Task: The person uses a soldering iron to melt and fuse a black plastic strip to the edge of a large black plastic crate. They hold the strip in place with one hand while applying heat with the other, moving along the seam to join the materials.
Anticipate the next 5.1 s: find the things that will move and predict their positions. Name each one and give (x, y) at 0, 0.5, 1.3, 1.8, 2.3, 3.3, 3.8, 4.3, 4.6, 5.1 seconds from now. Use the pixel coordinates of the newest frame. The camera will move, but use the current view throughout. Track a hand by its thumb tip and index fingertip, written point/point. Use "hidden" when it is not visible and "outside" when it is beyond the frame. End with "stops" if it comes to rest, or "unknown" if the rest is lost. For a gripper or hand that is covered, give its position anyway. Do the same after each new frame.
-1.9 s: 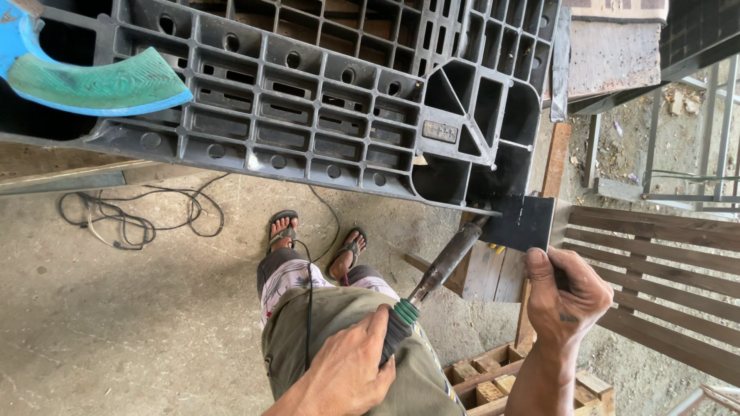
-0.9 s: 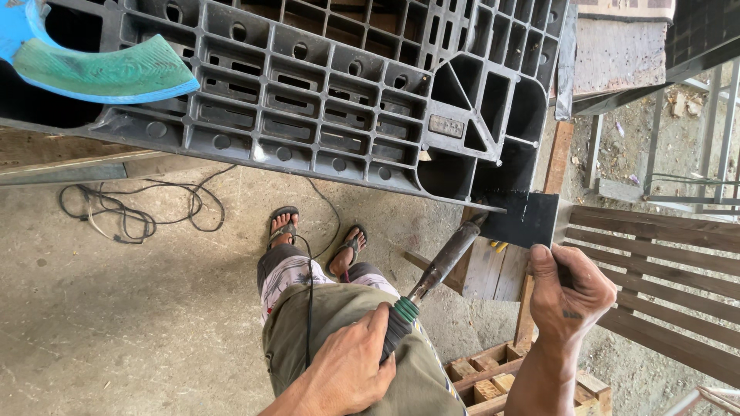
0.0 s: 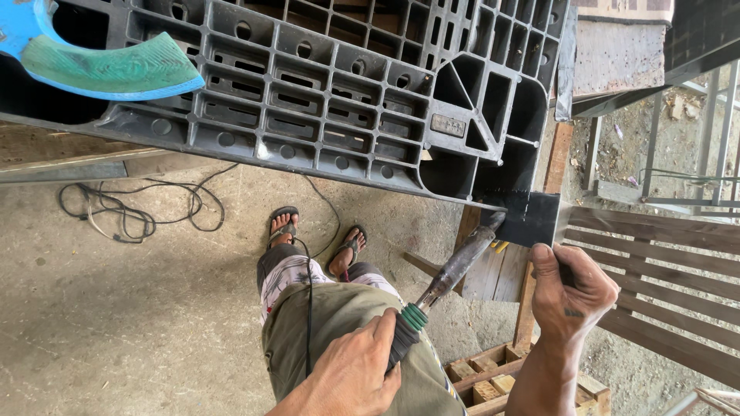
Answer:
soldering iron with green and black handle: (439, 287) (441, 288) (439, 285) (444, 287) (426, 281) (432, 280) (432, 274) (430, 271) stops
left hand: (395, 371)/(385, 311) (395, 374)/(386, 311) (395, 371)/(386, 306) (395, 377)/(387, 309) (387, 359)/(378, 301) (387, 356)/(381, 297) (382, 345)/(380, 285) (382, 340)/(381, 280) (383, 339)/(381, 278) (385, 336)/(384, 273)
right hand: (541, 244)/(543, 248) (536, 242)/(537, 245) (534, 245)/(535, 246) (535, 243)/(538, 244) (535, 245)/(537, 247) (504, 237)/(508, 230) (505, 239)/(509, 234) (501, 236)/(503, 229) stops

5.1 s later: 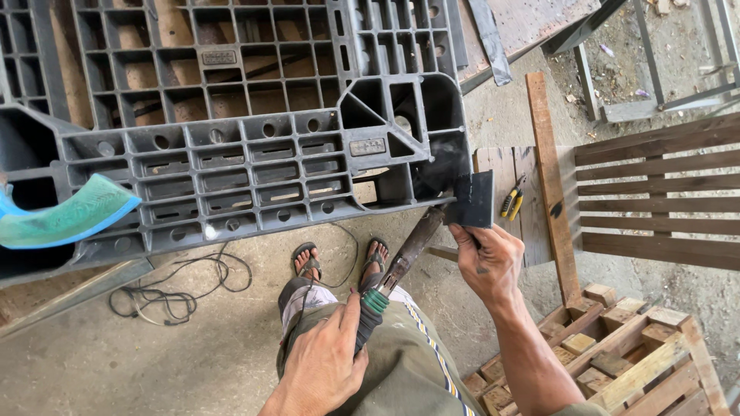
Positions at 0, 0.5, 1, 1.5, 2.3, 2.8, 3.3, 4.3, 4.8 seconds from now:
soldering iron with green and black handle: (395, 273) (388, 277) (295, 288) (303, 285) (329, 285) (395, 274) (390, 275) (390, 266) (390, 264)
black plastic patch strip: (471, 199) (466, 193) (443, 199) (451, 197) (441, 198) (462, 198) (455, 194) stops
left hand: (362, 353)/(350, 292) (366, 349)/(355, 290) (288, 304)/(297, 297) (301, 300)/(299, 288) (314, 355)/(300, 315) (383, 352)/(368, 299) (378, 351)/(366, 301) (374, 344)/(363, 291) (372, 341)/(358, 288)
right hand: (454, 224)/(456, 218) (464, 229)/(469, 219) (448, 252)/(460, 222) (455, 254)/(466, 219) (448, 254)/(457, 223) stops

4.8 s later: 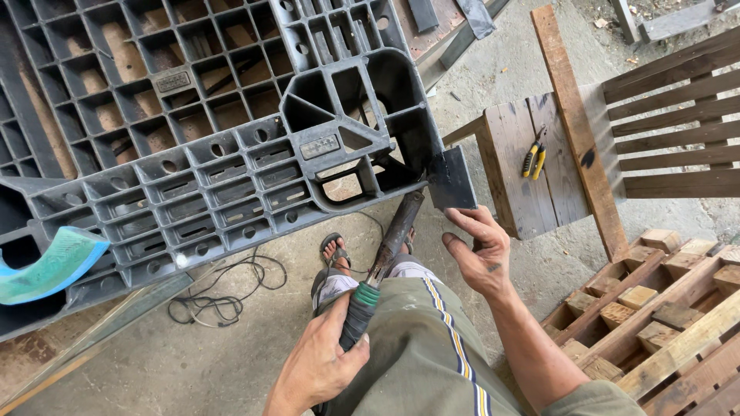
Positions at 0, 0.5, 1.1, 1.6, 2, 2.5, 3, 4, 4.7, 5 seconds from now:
black plastic patch strip: (451, 179) (452, 178) (458, 174) (458, 172) (457, 171) (458, 171) (459, 170) stops

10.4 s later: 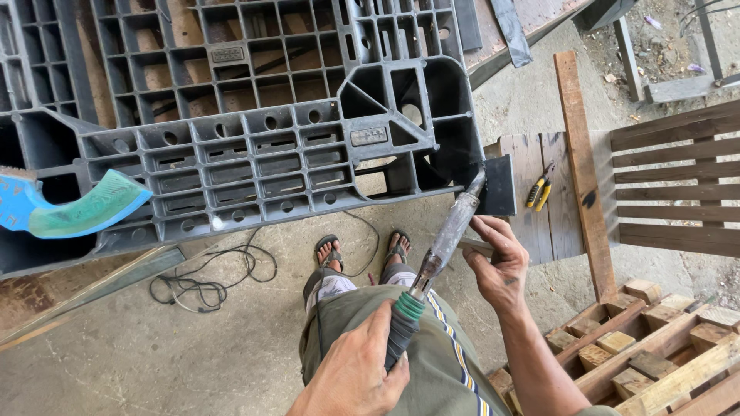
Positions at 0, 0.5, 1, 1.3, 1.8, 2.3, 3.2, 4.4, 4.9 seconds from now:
soldering iron with green and black handle: (430, 268) (429, 269) (426, 268) (421, 267) (417, 269) (428, 278) (418, 275) (408, 291) (341, 232)
left hand: (404, 363)/(384, 303) (401, 362)/(383, 302) (398, 362)/(378, 304) (395, 361)/(378, 303) (391, 357)/(378, 303) (397, 376)/(381, 310) (394, 361)/(377, 305) (364, 372)/(354, 323) (355, 319)/(337, 286)
right hand: (468, 251)/(471, 219) (468, 254)/(469, 220) (466, 253)/(469, 219) (466, 255)/(468, 220) (470, 256)/(470, 220) (468, 257)/(471, 220) (470, 261)/(471, 223) (465, 251)/(471, 223) (462, 258)/(486, 214)

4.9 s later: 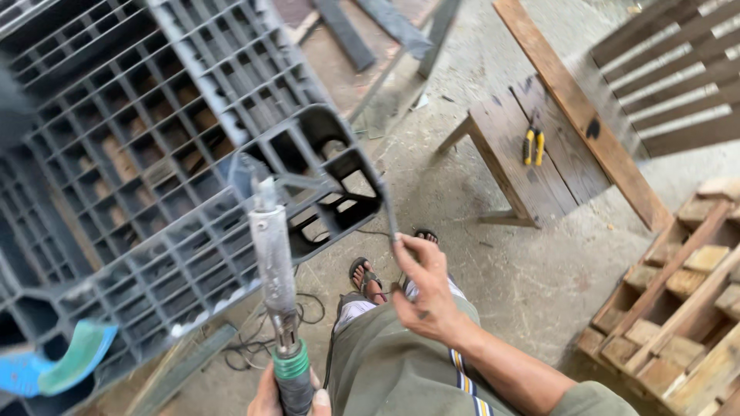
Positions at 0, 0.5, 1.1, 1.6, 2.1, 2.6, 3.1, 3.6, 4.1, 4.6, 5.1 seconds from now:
soldering iron with green and black handle: (281, 306) (256, 275) (271, 277) (314, 288) (511, 218) (468, 241) (437, 251) (426, 258) (425, 270) (428, 270) (423, 262)
black plastic patch strip: (390, 214) (407, 219) (398, 220) (404, 212) (379, 214) (368, 212) (370, 207) (360, 209) (367, 211) (350, 216) (345, 218)
left hand: (317, 386)/(294, 358) (330, 351)/(291, 315) (347, 345)/(298, 306) (390, 357)/(347, 321) (455, 294)/(443, 280) (380, 245)/(355, 229) (363, 225)/(359, 225) (349, 224)/(343, 221) (380, 232)/(365, 221) (353, 233)/(341, 231) (351, 234)/(334, 229)
right hand: (400, 288)/(397, 240) (398, 305)/(403, 245) (389, 309)/(392, 243) (402, 298)/(406, 239) (483, 279)/(470, 267) (470, 289)/(473, 272) (454, 298)/(452, 277) (448, 306)/(437, 286) (447, 316)/(439, 295) (455, 307)/(442, 289) (450, 299)/(439, 277)

